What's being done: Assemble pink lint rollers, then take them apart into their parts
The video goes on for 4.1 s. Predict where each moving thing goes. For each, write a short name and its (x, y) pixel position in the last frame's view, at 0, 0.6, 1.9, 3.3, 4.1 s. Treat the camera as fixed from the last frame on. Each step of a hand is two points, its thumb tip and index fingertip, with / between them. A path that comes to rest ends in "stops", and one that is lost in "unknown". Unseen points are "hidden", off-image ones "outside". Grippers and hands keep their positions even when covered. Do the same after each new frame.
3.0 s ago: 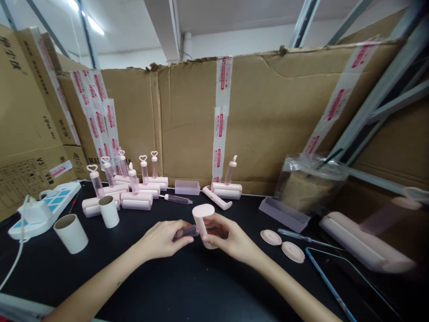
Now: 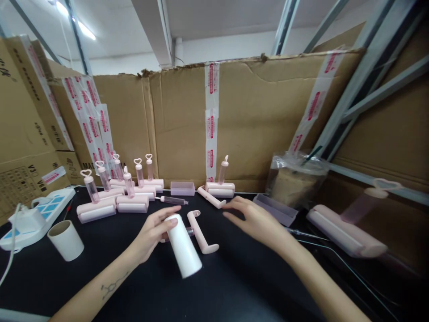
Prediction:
translucent handle with heart loop: (175, 234) (175, 234) hidden (183, 236) (188, 248)
pink U-shaped roller frame: (199, 234) (199, 234) (199, 234) (198, 218) (202, 222)
white lint roll: (183, 246) (177, 216) (184, 223) (207, 202) (208, 209)
round pink end cap: (172, 217) (158, 215) hidden hidden hidden
round pink end cap: (245, 226) (224, 216) (203, 224) (226, 208) hidden
left hand: (177, 220)/(180, 208) (164, 206)/(165, 204) (171, 211)/(173, 212) (187, 238)/(185, 228) (198, 250)/(186, 236)
right hand: (229, 218)/(223, 214) (223, 218)/(223, 213) (201, 234)/(204, 218) (225, 205)/(225, 201) (229, 206)/(225, 205)

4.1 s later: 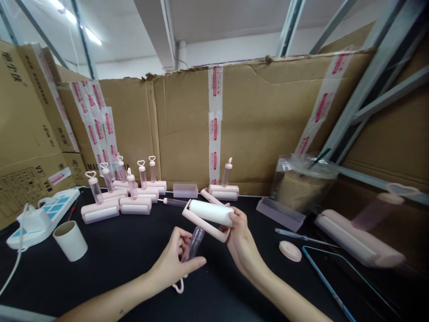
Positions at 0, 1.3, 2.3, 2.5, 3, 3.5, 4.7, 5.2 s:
translucent handle with heart loop: (191, 252) (185, 289) (184, 290) (181, 289) (182, 287) (191, 285) (188, 284) (186, 279)
pink U-shaped roller frame: (204, 225) (191, 247) (192, 249) (191, 249) (189, 245) (190, 243) (190, 244) (185, 239)
white lint roll: (211, 213) (189, 227) (190, 225) (189, 225) (185, 225) (186, 229) (186, 229) (184, 225)
left hand: (201, 255)/(189, 240) (185, 227)/(182, 222) (184, 225)/(179, 217) (185, 225)/(179, 214) (180, 222)/(178, 219) (184, 225)/(180, 222) (184, 226)/(178, 222) (183, 224)/(177, 218)
right hand: (232, 209)/(229, 208) (208, 226)/(203, 212) (206, 226)/(205, 215) (205, 228)/(203, 214) (205, 221)/(207, 239) (205, 226)/(208, 231) (207, 225)/(213, 234) (200, 231)/(202, 220)

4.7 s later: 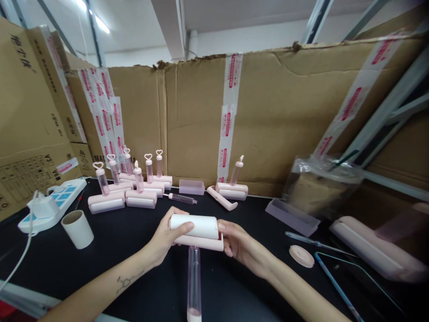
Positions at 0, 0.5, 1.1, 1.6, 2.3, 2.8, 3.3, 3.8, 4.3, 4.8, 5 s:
translucent handle with heart loop: (194, 283) (193, 278) (194, 276) (194, 277) (194, 275) (190, 256) (184, 252) (177, 251) (183, 259) (181, 261) (176, 257)
pink U-shaped roller frame: (198, 242) (193, 237) (192, 235) (193, 235) (197, 236) (198, 221) (190, 216) (194, 218) (207, 235) (206, 238) (213, 265)
white lint roll: (194, 226) (191, 222) (190, 221) (191, 221) (197, 222) (199, 210) (191, 205) (198, 206) (216, 225) (215, 230) (230, 266)
translucent pink roller cover: (192, 187) (192, 187) (192, 187) (192, 187) (192, 187) (192, 187) (205, 181) (219, 175) (223, 219) (219, 227) (236, 265)
left hand: (191, 224)/(185, 219) (190, 221)/(183, 215) (190, 220)/(184, 214) (190, 222)/(183, 214) (188, 218)/(184, 211) (198, 233)/(196, 229) (194, 225)/(191, 222) (193, 225)/(192, 223) (201, 239)/(203, 234) (201, 242)/(204, 241) (189, 222)/(205, 248)
right hand: (215, 224)/(221, 234) (208, 230)/(210, 219) (208, 229)/(208, 216) (210, 228)/(211, 214) (213, 224)/(212, 215) (218, 202)/(210, 202) unknown

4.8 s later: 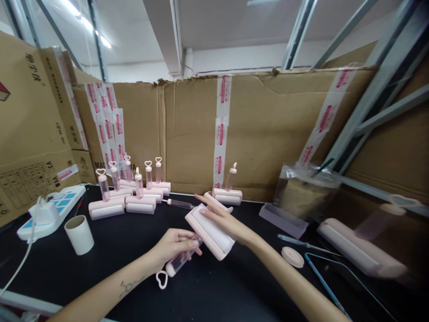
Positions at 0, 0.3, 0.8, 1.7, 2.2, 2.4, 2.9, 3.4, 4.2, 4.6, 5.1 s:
translucent handle with heart loop: (182, 257) (178, 252) (204, 168) (189, 173) (184, 175) stops
pink U-shaped roller frame: (204, 237) (211, 260) (199, 186) (187, 187) (183, 187) stops
white lint roll: (212, 229) (225, 260) (196, 194) (186, 193) (182, 193) stops
translucent pink roller cover: (216, 227) (231, 261) (196, 196) (186, 196) (182, 195) stops
pink U-shaped roller frame: (226, 208) (226, 208) (226, 208) (217, 203) (214, 201) (214, 203) (209, 215) (221, 208) (211, 224) (211, 226) (209, 234)
translucent handle with heart loop: (180, 204) (180, 204) (180, 204) (180, 204) (180, 204) (180, 204) (181, 205) (180, 210) (188, 231) (188, 233) (194, 236)
left hand: (199, 243)/(202, 243) (188, 224)/(204, 249) (179, 214)/(184, 215) (201, 259)/(201, 254) (193, 234)/(192, 238) (186, 225)/(186, 224) (185, 208)/(188, 200) (182, 214)/(188, 207) (193, 236)/(195, 228) (194, 237)/(196, 231) (197, 242)/(196, 235)
right hand: (202, 209)/(196, 197) (224, 234)/(204, 225) (210, 196)/(212, 194) unknown

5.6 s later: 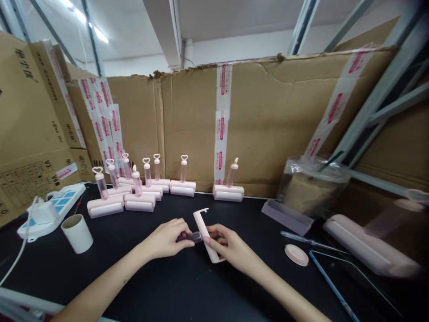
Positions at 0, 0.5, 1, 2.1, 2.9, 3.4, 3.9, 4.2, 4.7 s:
white lint roll: (77, 233) (77, 233) (81, 237) (188, 247) (190, 262) (190, 250) (192, 220) stops
round pink end cap: (296, 253) (295, 253) (294, 253) (226, 217) (201, 236) (180, 220) (172, 217) stops
round pink end cap: (296, 259) (296, 259) (296, 259) (296, 259) (296, 259) (271, 244) (243, 227) (223, 215) (214, 220)
left hand: (192, 242)/(189, 237) (154, 205)/(151, 198) (95, 222)/(94, 211) (196, 240)/(195, 223) (200, 249)/(199, 220) (186, 228)/(189, 211) (175, 212)/(178, 209) (176, 213)/(177, 212) (178, 213)/(179, 215)
right hand: (203, 237)/(202, 234) (240, 225)/(240, 227) (294, 254)/(285, 248) (232, 217)/(221, 206) (209, 241)/(197, 232) (247, 231)/(240, 217) unknown

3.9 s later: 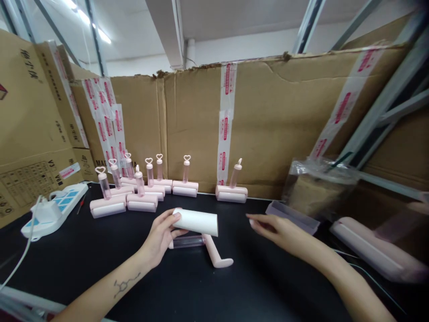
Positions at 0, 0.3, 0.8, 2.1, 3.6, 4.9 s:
pink U-shaped roller frame: (211, 248) (211, 248) (211, 248) (208, 231) (213, 237) (206, 243)
translucent handle with heart loop: (185, 241) (185, 241) (185, 241) (185, 248) (203, 276) (199, 283)
white lint roll: (196, 222) (195, 220) (196, 222) (231, 204) (216, 217) (203, 227)
round pink end cap: (240, 225) (227, 217) (218, 222) (252, 215) hidden hidden
left hand: (178, 213)/(180, 210) (178, 214)/(180, 213) (180, 214)/(182, 216) (205, 247)/(198, 213) (225, 256)/(215, 246) (200, 219)/(196, 222)

